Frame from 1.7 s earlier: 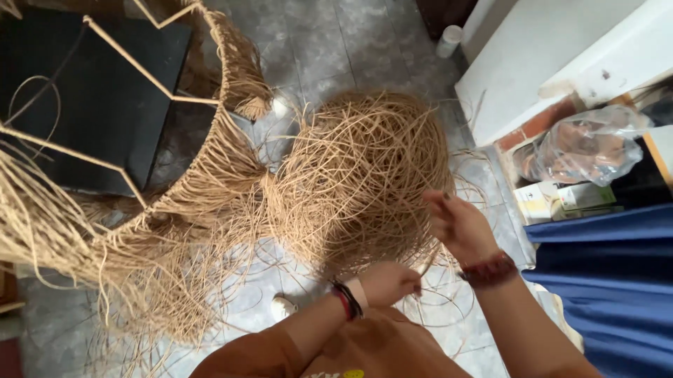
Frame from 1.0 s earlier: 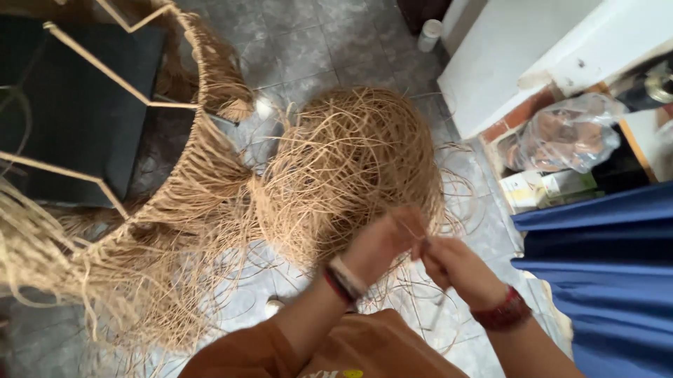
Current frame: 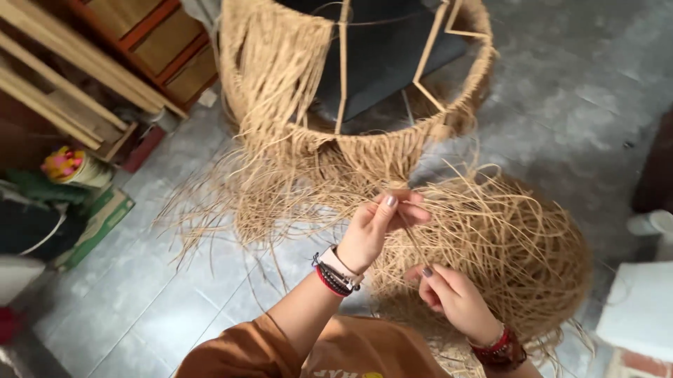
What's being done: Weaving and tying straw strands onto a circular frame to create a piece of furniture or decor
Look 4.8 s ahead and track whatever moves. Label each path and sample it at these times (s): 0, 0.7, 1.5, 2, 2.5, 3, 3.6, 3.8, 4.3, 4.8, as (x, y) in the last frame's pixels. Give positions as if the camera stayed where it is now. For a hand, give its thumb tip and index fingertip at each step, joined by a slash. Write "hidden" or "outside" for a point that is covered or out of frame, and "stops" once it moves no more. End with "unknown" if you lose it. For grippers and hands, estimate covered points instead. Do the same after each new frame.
long tan straw strand: (410, 236) (342, 252) (305, 221) (287, 194) (303, 128) (317, 96) (316, 77) (316, 77) (328, 70) (324, 1)
left hand: (394, 198)/(420, 202) (338, 264)/(339, 238) (249, 218)/(267, 211) (248, 199)/(262, 198) (273, 151)/(267, 156) (292, 113)/(287, 121) (277, 88)/(281, 83) (272, 80)/(276, 79) (277, 77)/(286, 71) (344, 56)/(347, 41)
right hand: (425, 270)/(406, 281) (362, 257)/(358, 258) (351, 253)/(352, 253) (316, 208)/(320, 211) (339, 122)/(338, 126) (351, 78)/(348, 84) (365, 70)/(352, 68) (373, 74)/(360, 72) (379, 69)/(374, 64) (346, 1)/outside

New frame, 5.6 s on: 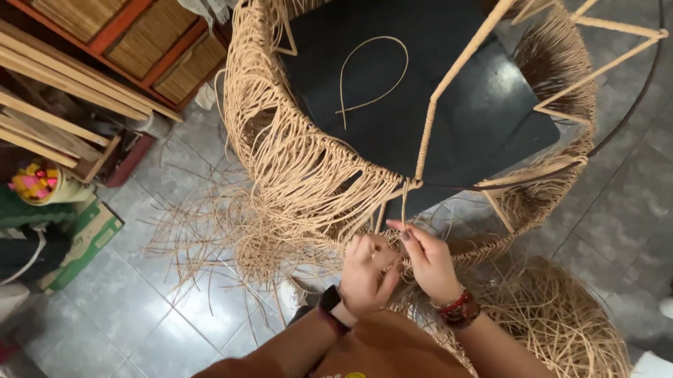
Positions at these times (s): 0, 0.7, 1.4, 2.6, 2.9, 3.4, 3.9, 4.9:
long tan straw strand: (404, 208) (409, 207) (399, 218) (388, 231) (384, 231) (385, 231) (384, 236) (383, 229)
left hand: (396, 252)/(395, 258) (411, 241)/(403, 234) (388, 241)/(395, 261) (420, 296)/(413, 305) (405, 293)/(397, 299) (402, 300)/(400, 308) (408, 281)/(399, 296) (383, 260)/(392, 260)
right hand: (404, 235)/(391, 225) (415, 221)/(409, 224) (405, 224)/(404, 220) (397, 217)/(394, 216) (394, 217)/(390, 216) stops

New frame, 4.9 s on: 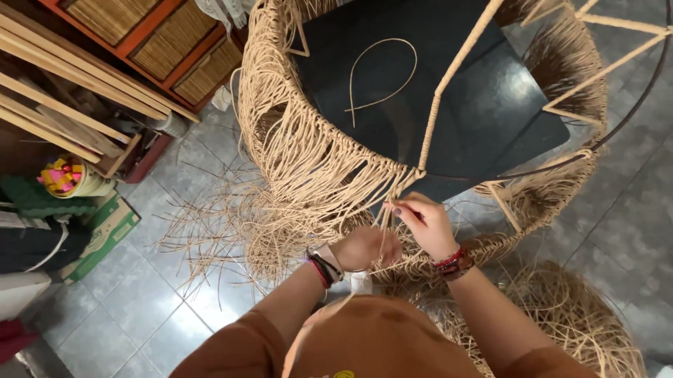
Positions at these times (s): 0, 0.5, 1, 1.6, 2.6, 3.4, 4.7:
long tan straw strand: (386, 218) (388, 210) (397, 194) (412, 169) (394, 197) (395, 208) hidden
left hand: (387, 252)/(395, 253) (383, 244)/(384, 248) (396, 210)/(392, 204) (407, 127)/(406, 130) (387, 214)/(396, 226) (331, 250)/(342, 241) outside
right hand: (393, 208)/(390, 205) (395, 206)/(389, 203) (399, 207)/(393, 206) (417, 212)/(411, 207) (387, 249)/(382, 257) (446, 233)/(443, 211) outside

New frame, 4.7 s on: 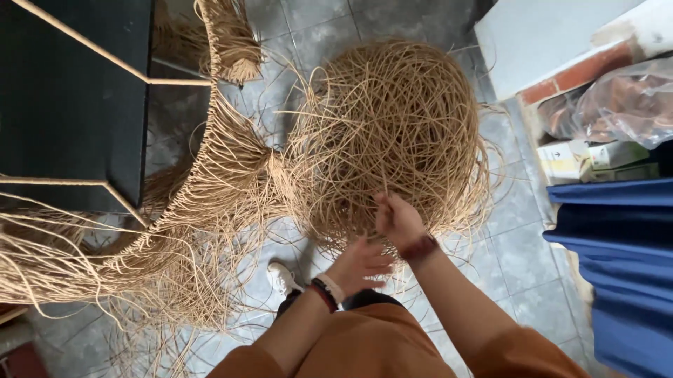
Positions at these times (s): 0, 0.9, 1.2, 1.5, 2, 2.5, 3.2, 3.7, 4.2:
long tan straw strand: (385, 187) (448, 236) (516, 311) (505, 303) (472, 365) (472, 370) (457, 306) (468, 321) (401, 327)
left hand: (362, 230)/(386, 244) (429, 299)/(440, 307) (388, 222)/(408, 220) outside outside (407, 356)/(401, 377) outside (425, 365)/(415, 367) (345, 305)/(374, 289)
right hand: (388, 197)/(380, 202) (452, 248)/(452, 261) (516, 330)/(517, 349) (506, 320)/(499, 335) (466, 375)/(448, 370) outside (454, 342)/(435, 350) (483, 315)/(469, 337) (433, 370)/outside

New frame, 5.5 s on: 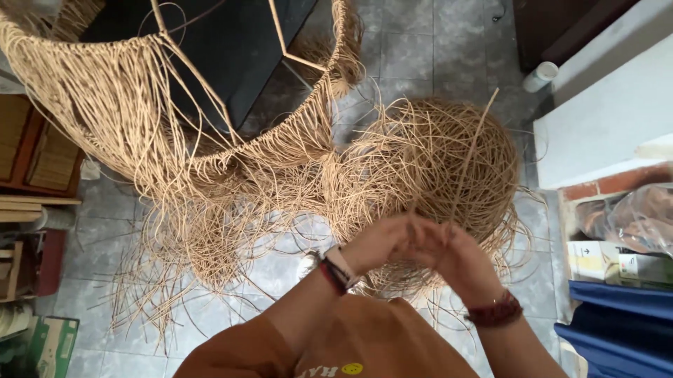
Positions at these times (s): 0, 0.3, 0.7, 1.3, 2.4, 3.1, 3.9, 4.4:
long tan straw strand: (454, 205) (407, 206) (338, 217) (284, 210) (212, 197) (186, 192) (196, 148) (212, 118)
left hand: (410, 229)/(419, 246) (401, 246)/(412, 230) (268, 165)/(288, 172) (235, 167)/(258, 169) (173, 226)/(134, 180) (150, 210)/(162, 198) (179, 167)/(154, 128) (164, 145)/(148, 133)
right hand: (441, 230)/(421, 238) (415, 222)/(414, 237) (381, 239)/(380, 260) (321, 227)/(312, 241) (240, 194)/(257, 204) (215, 191)/(230, 198) (218, 137)/(230, 142) (215, 106)/(214, 109)

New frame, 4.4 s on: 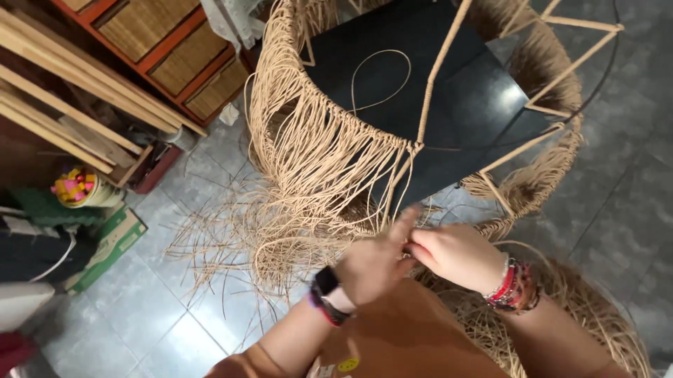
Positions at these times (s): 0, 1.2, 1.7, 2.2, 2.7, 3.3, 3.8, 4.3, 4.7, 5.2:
long tan straw strand: (405, 250) (416, 204) (390, 108) (411, 160) (415, 166) (414, 174) (407, 177) (411, 202) stops
left hand: (344, 242)/(335, 215) (418, 222)/(418, 201) (412, 196)/(411, 159) (414, 178)/(408, 180) (419, 189)/(418, 190) (417, 193)/(416, 177) (406, 200)/(404, 207) (434, 250)/(437, 255) (420, 221)/(422, 236) (420, 268)/(418, 275)
right hand: (419, 247)/(410, 239) (447, 194)/(436, 197) (419, 103)/(410, 101) (411, 150)/(409, 139) (421, 193)/(413, 189) (425, 184)/(418, 187) (409, 188)/(408, 186) (411, 182)/(410, 182) (410, 185)/(407, 182) (417, 189)/(409, 182)

